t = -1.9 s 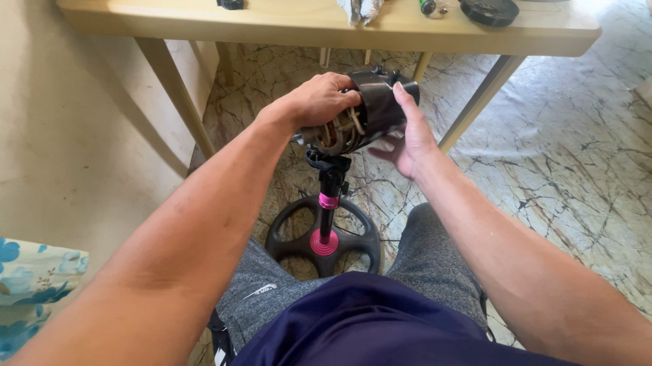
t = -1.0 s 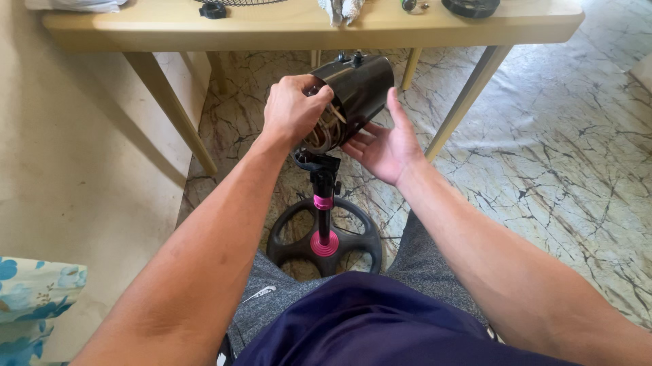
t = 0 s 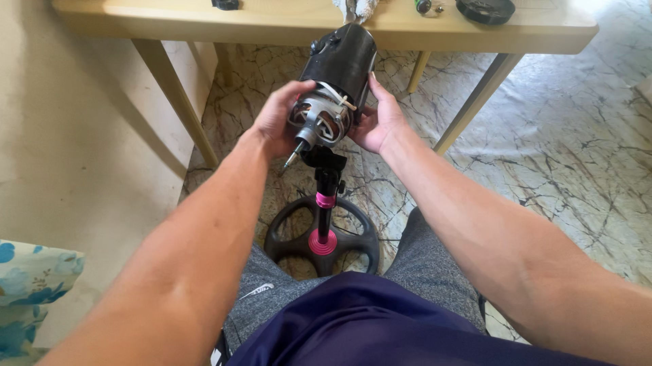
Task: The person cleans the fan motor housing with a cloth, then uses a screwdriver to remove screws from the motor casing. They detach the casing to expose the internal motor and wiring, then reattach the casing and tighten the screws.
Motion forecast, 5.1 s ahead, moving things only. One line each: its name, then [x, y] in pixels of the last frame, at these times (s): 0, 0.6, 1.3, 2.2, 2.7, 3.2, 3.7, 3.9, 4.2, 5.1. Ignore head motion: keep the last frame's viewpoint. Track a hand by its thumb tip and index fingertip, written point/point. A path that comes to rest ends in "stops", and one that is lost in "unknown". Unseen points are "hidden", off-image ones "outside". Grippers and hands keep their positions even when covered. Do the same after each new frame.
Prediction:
black plastic motor cover: [341, 63] [341, 63] [358, 61] [364, 70] [359, 68] [360, 71] [363, 63] [389, 59] [404, 65] [435, 101]
left hand: [310, 82]/[330, 97] [301, 76]/[326, 95] [314, 77]/[334, 102] [323, 84]/[335, 92] [307, 80]/[329, 97] [322, 72]/[338, 99] [334, 78]/[338, 89] [339, 94]/[342, 70] [332, 100]/[340, 76] [329, 96]/[326, 86]
right hand: [375, 64]/[341, 98] [347, 51]/[331, 73] [376, 66]/[361, 71] [381, 72]/[361, 88] [373, 85]/[365, 84] [372, 56]/[362, 74] [385, 45]/[369, 64] [418, 36]/[396, 61] [452, 41]/[408, 61] [459, 109]/[413, 114]

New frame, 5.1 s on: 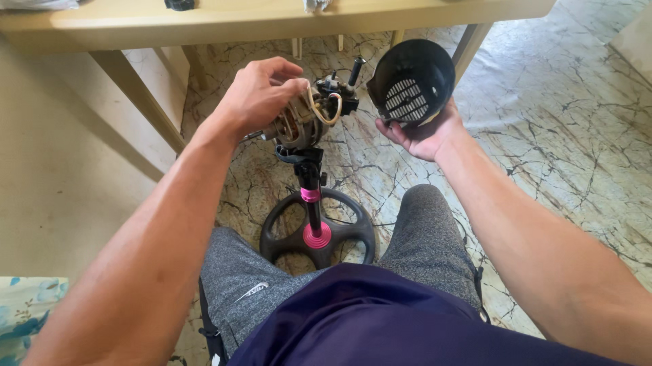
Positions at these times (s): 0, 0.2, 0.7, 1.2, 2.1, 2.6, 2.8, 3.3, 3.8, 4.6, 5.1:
black plastic motor cover: [412, 82] [418, 89] [417, 94] [406, 84] [393, 114] [417, 150] [428, 152] [468, 147] [551, 105] [573, 86] [558, 123]
fan motor on black and pink stand: [297, 119] [298, 121] [274, 121] stops
left hand: [301, 83]/[298, 74] [325, 70]/[319, 53] [380, 107]/[354, 95] [359, 95]/[342, 73] [349, 105]/[367, 114] [395, 134]/[404, 141] [409, 136]/[419, 146] [464, 126]/[447, 138] [563, 76]/[517, 100] [587, 53]/[537, 84] [580, 99]/[497, 130]
right hand: [436, 88]/[391, 97] [422, 105]/[387, 111] [420, 98]/[383, 107] [495, 73]/[435, 93] [412, 142]/[405, 132] [430, 184]/[430, 160] [447, 196]/[447, 169] [517, 187]/[513, 186] [580, 165]/[569, 168] [618, 112]/[601, 116] [604, 124]/[589, 109]

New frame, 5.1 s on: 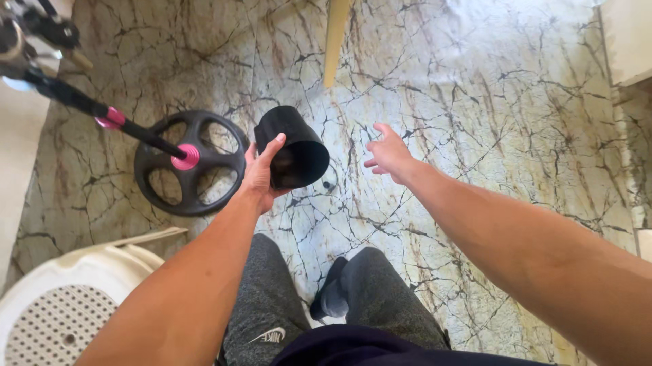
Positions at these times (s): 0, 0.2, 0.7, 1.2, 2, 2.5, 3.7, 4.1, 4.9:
black plastic motor cover: [291, 148] [281, 162] [279, 176] [283, 180] [273, 155] [261, 89] outside outside outside
small black knob: [328, 185] [328, 185] [328, 185] [325, 180] [312, 138] [319, 57] hidden hidden hidden
left hand: [280, 138]/[253, 143] [271, 159]/[249, 160] [276, 174]/[260, 175] [278, 178]/[267, 180] [261, 151]/[253, 156] [233, 73]/[227, 83] outside outside outside
right hand: [368, 146]/[377, 125] [352, 154]/[354, 138] [330, 175]/[331, 170] [325, 185]/[323, 179] [319, 138]/[314, 135] [327, 47]/[326, 59] outside outside outside

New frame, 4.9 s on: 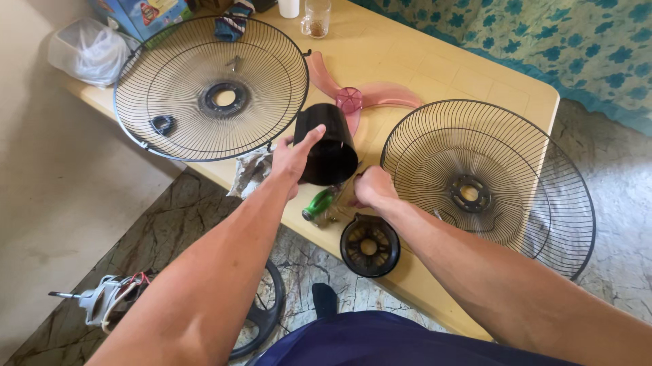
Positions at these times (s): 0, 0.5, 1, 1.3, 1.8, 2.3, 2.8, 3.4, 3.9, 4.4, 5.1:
left hand: [321, 131]/[295, 138] [327, 126]/[296, 135] [295, 165]/[289, 164] [264, 185]/[267, 195] [224, 237]/[227, 240] [191, 291]/[198, 292] [144, 335]/[151, 333] [150, 305]/[162, 308] [137, 317]/[150, 321] stops
right hand: [359, 181]/[355, 192] [354, 172]/[355, 174] [352, 172]/[376, 153] [343, 189]/[367, 173] [270, 193]/[277, 192] [264, 179]/[275, 176] [198, 268]/[201, 270] [166, 295]/[164, 292] [175, 305]/[176, 309] [155, 308]/[154, 307] [139, 307]/[149, 305]

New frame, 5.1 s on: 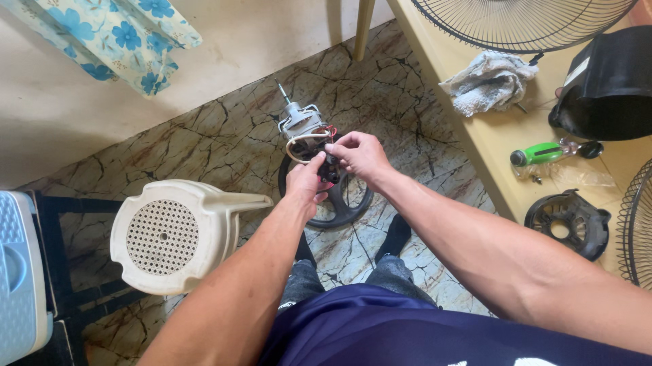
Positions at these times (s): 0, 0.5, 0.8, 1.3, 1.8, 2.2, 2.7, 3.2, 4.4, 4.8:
left hand: [322, 154]/[320, 165] [320, 154]/[321, 164] [320, 156]/[322, 166] [319, 162]/[321, 166] [324, 169]/[322, 164] [326, 163]/[323, 162] [323, 161]/[322, 162] [313, 164]/[310, 170] [299, 122]/[296, 118] [308, 137]/[319, 127]
right hand: [330, 146]/[335, 149] [341, 161]/[340, 150] [344, 158]/[343, 155] [344, 159]/[344, 159] [346, 165]/[347, 161] [346, 159]/[346, 159] [356, 154]/[353, 160] [368, 164]/[362, 173] [325, 172]/[349, 148] [327, 163]/[341, 152]

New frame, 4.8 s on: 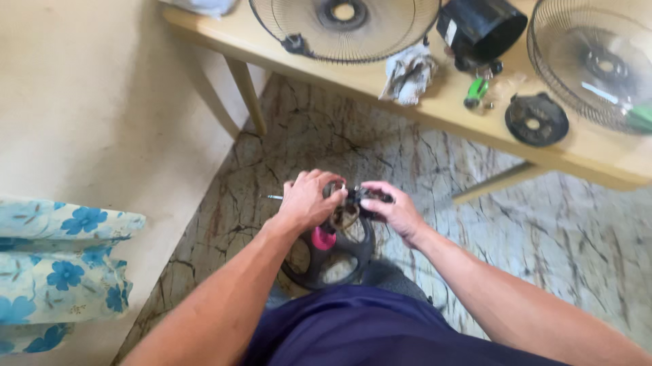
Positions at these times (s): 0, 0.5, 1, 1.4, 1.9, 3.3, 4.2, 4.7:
left hand: [343, 195]/[340, 183] [346, 201]/[341, 192] [342, 201]/[336, 188] [331, 205]/[332, 189] [339, 220]/[339, 207] [332, 219]/[330, 197] [332, 218]/[330, 197] [294, 197]/[289, 193]
right hand: [366, 202]/[363, 188] [370, 214]/[363, 207] [362, 218]/[356, 204] [358, 218]/[354, 206] [356, 214]/[350, 205] [359, 228]/[361, 212] [354, 227]/[362, 208] [359, 225]/[365, 208]

